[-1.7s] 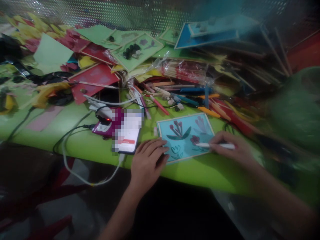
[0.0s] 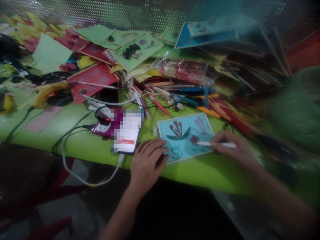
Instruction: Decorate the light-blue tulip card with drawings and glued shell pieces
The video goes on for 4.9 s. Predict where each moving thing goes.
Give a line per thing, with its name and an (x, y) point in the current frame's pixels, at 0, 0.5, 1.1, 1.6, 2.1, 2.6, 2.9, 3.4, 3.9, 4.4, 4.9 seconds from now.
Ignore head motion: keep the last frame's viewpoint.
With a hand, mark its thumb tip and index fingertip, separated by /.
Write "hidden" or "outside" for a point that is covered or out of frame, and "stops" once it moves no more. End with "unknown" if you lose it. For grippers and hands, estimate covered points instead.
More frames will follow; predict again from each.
white marker pen: (217, 144) (218, 141) (216, 145) (215, 145) (222, 141) (229, 134) (225, 138) (222, 141) (219, 140) stops
right hand: (210, 144)/(214, 147) (212, 142)/(212, 140) (210, 146)/(211, 147) (209, 147)/(210, 147) (214, 142)/(216, 140) (224, 135)/(224, 129) (217, 140)/(218, 137) (213, 142)/(215, 141) (211, 140)/(217, 141) (210, 140)/(216, 141) (209, 142)/(215, 142)

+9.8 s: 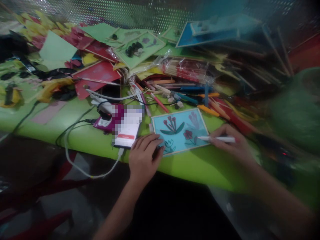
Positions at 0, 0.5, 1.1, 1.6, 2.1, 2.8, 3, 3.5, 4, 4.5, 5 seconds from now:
white marker pen: (217, 139) (215, 141) (215, 143) (214, 144) (211, 143) (206, 144) (206, 144) (211, 144) (214, 143) (210, 144) (209, 143)
right hand: (209, 139)/(214, 140) (208, 141)/(213, 141) (208, 145)/(214, 143) (206, 144)/(212, 144) (203, 145)/(209, 145) (200, 145)/(204, 145) (200, 145)/(204, 145) (204, 144)/(209, 144) (206, 143)/(211, 143) (202, 144)/(208, 145) (202, 144)/(207, 145)

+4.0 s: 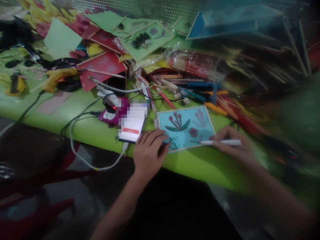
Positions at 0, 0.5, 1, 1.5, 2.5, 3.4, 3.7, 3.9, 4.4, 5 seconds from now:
white marker pen: (221, 142) (216, 143) (215, 142) (221, 142) (215, 142) (221, 142) (219, 142) (219, 142) (220, 140) (237, 126)
left hand: (167, 142)/(169, 139) (167, 142)/(169, 139) (167, 142)/(169, 138) (167, 142)/(169, 139) (167, 142)/(169, 139) (167, 142)/(169, 138) (168, 142)/(168, 138) (168, 142)/(168, 138) (168, 142)/(168, 138) (170, 149)/(173, 137)
right hand: (212, 142)/(217, 142) (209, 142)/(214, 144) (208, 143)/(213, 143) (212, 142)/(217, 143) (209, 143)/(213, 144) (211, 142)/(217, 143) (211, 142)/(217, 143) (211, 142)/(216, 143) (212, 141)/(217, 140) (235, 128)/(235, 123)

